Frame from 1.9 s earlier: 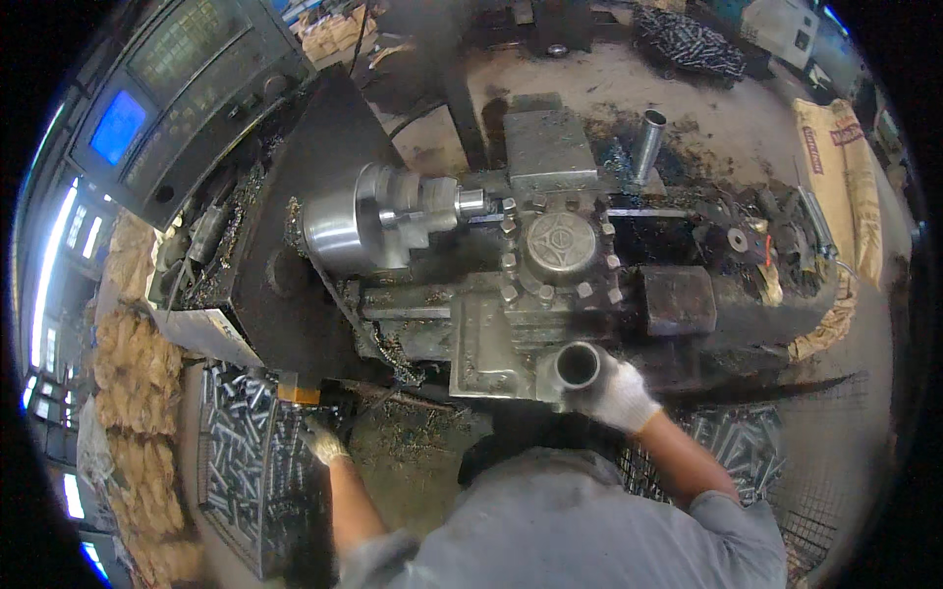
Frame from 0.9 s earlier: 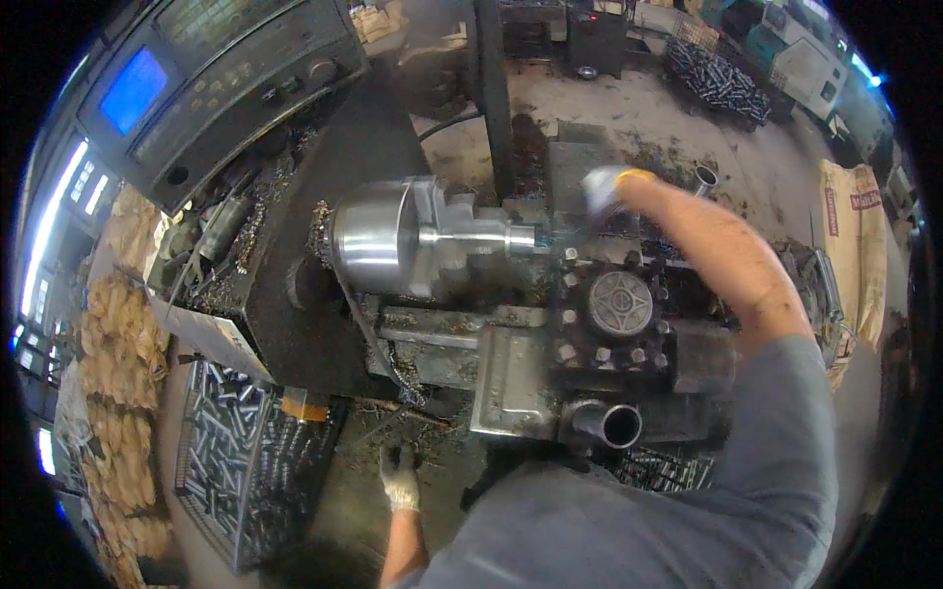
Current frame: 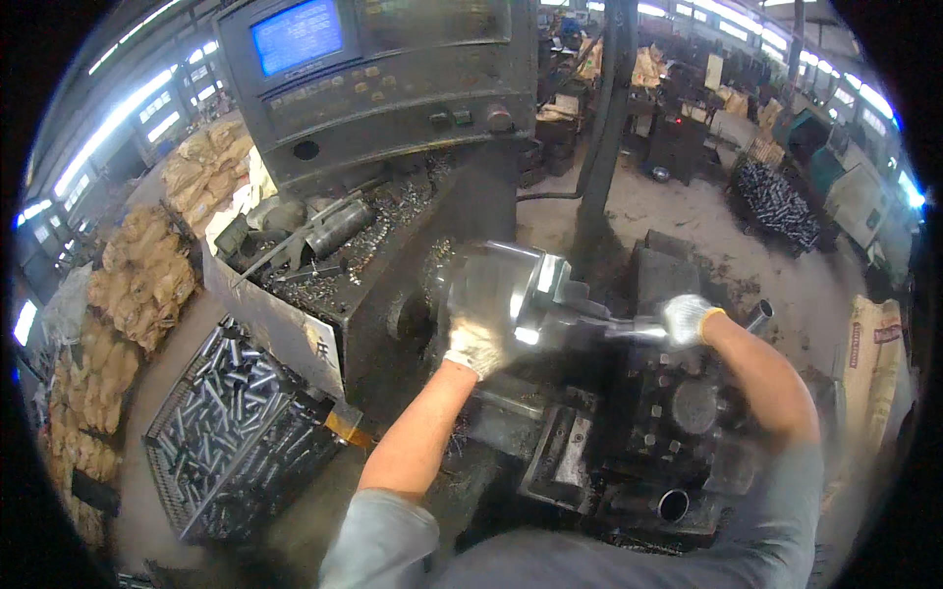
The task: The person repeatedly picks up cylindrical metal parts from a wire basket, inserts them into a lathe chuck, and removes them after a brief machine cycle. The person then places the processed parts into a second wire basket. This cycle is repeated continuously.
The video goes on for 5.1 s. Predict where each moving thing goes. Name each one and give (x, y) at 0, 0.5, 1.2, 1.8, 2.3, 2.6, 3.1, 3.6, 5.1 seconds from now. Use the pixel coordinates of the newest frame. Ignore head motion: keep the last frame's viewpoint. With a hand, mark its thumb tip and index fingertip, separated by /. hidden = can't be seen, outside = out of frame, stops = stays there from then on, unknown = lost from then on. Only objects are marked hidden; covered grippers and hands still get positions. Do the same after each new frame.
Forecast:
steel tube: (660, 505) (660, 505) (660, 505) (502, 484) (571, 436) (645, 310) (611, 332) (610, 329) hidden
steel tube: (637, 330) (566, 483) outside hidden hidden hidden hidden hidden hidden
slotted steel clamping sleeve: (616, 328) (576, 426) (473, 465) (526, 460) (572, 454) (664, 317) (585, 327) (589, 324) hidden
left hand: (526, 327)/(508, 267) (586, 460)/(588, 425) (474, 419)/(511, 433) (502, 443)/(525, 457) (563, 420)/(576, 412) (577, 402)/(575, 384) (368, 452)/(376, 459) (332, 437)/(342, 444) outside
right hand: (673, 344)/(675, 332) (570, 496)/(578, 477) outside (554, 486)/(580, 468) (546, 486)/(580, 440) (680, 363)/(677, 293) (621, 358)/(618, 326) (626, 335)/(625, 300) outside

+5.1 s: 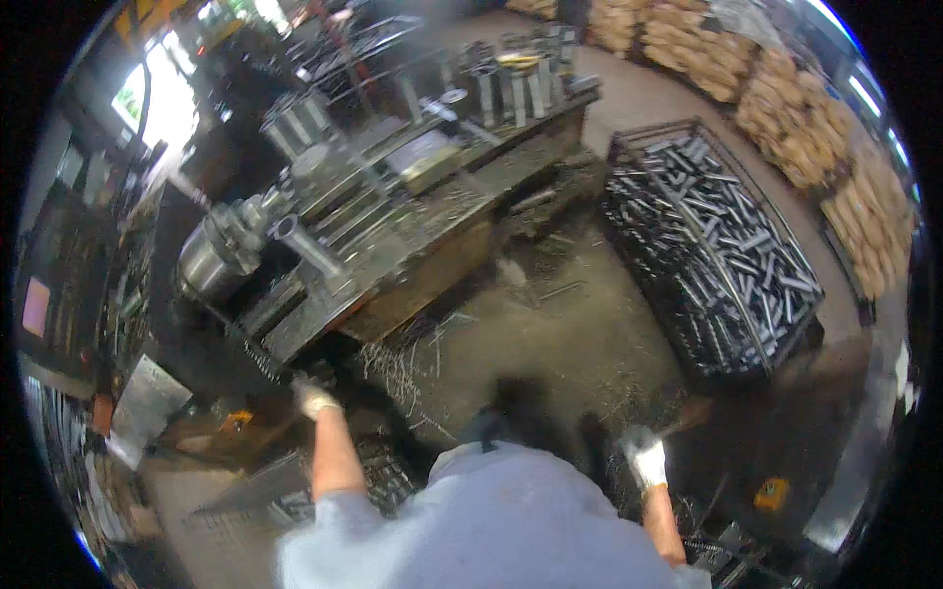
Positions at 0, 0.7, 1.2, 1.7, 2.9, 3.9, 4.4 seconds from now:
steel tube: (274, 202) (274, 202) (274, 202) (274, 202) (274, 202) (282, 202) (308, 183)
slotted steel clamping sleeve: hidden hidden hidden hidden (276, 222) (302, 190) (316, 175)
left hand: (304, 378)/(307, 376) (245, 446)/(256, 438) (334, 356)/(330, 354) (311, 317)/(285, 311) (318, 327)/(309, 315) (245, 268)/(208, 256) (232, 248)/(205, 234)
right hand: (624, 442)/(626, 434) (541, 316)/(544, 307) (299, 183)/(295, 146) (298, 182)/(302, 181) (312, 142)/(319, 138) (302, 208)/(302, 201) (332, 164)/(326, 152)

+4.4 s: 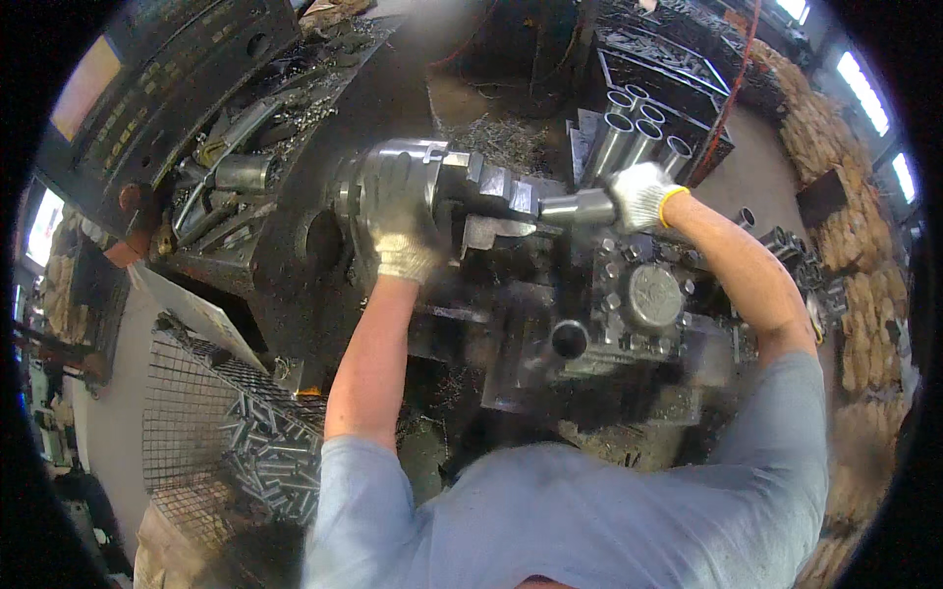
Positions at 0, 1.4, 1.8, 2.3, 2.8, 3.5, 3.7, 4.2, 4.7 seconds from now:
steel tube: (563, 348) (523, 324) (444, 373) (629, 324) (566, 215) (546, 200) (544, 198) (553, 210) (553, 210)
steel tube: (578, 209) (622, 402) stops
slotted steel clamping sleeve: (589, 208) (515, 387) (520, 375) (614, 395) (579, 219) (516, 203) (512, 203) hidden hidden
left hand: (442, 204)/(425, 159) (523, 314)/(506, 284) (403, 319)/(452, 317) (511, 270)/(506, 256) (468, 357)/(465, 335) (282, 396)/(304, 395) (287, 391)/(301, 394) (225, 285)/(201, 263) (272, 270)/(247, 241)
right hand: (619, 226)/(622, 201) (567, 436)/(578, 419) (517, 382)/(521, 371) (590, 417)/(607, 312) (604, 239)/(592, 216) (567, 242)/(562, 217) (551, 231)/(549, 197) (687, 361)/(692, 309) (654, 434)/(684, 387)

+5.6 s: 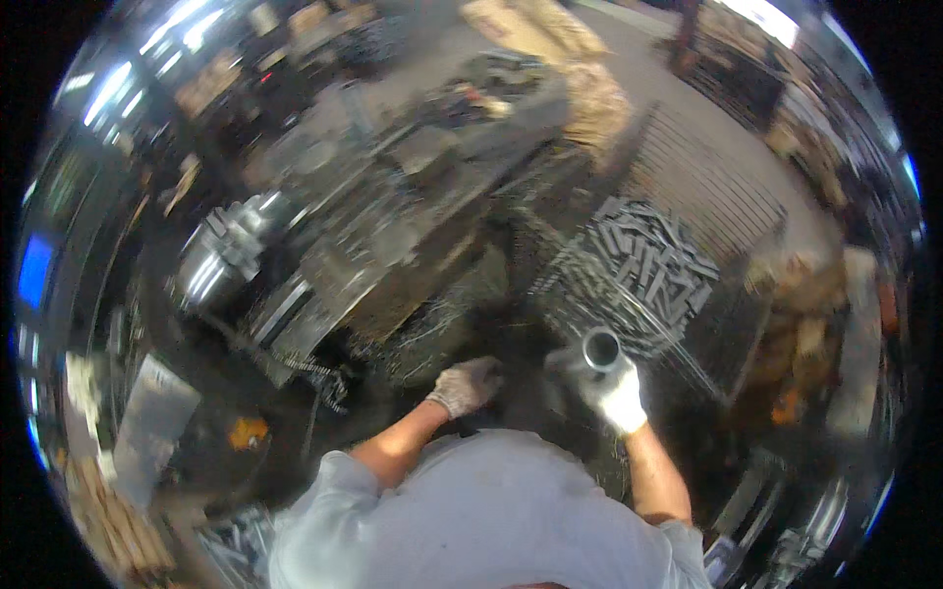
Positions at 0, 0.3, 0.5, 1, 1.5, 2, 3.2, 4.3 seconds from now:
steel tube: (597, 358) (400, 200) (377, 196) (381, 203) stops
left hand: (499, 380)/(497, 365) (341, 394)/(334, 394) (268, 454)/(278, 465) (261, 434)/(274, 414) (319, 377)/(323, 373) (367, 370)/(370, 372) (343, 450)/(352, 455) (356, 446)/(364, 449)
right hand: (564, 362)/(576, 358) (407, 235)/(415, 214) (383, 226)/(390, 203) (377, 258)/(355, 258) (325, 380)/(316, 387) (337, 382)/(344, 394) (553, 368)/(546, 367) (534, 356)/(528, 352)

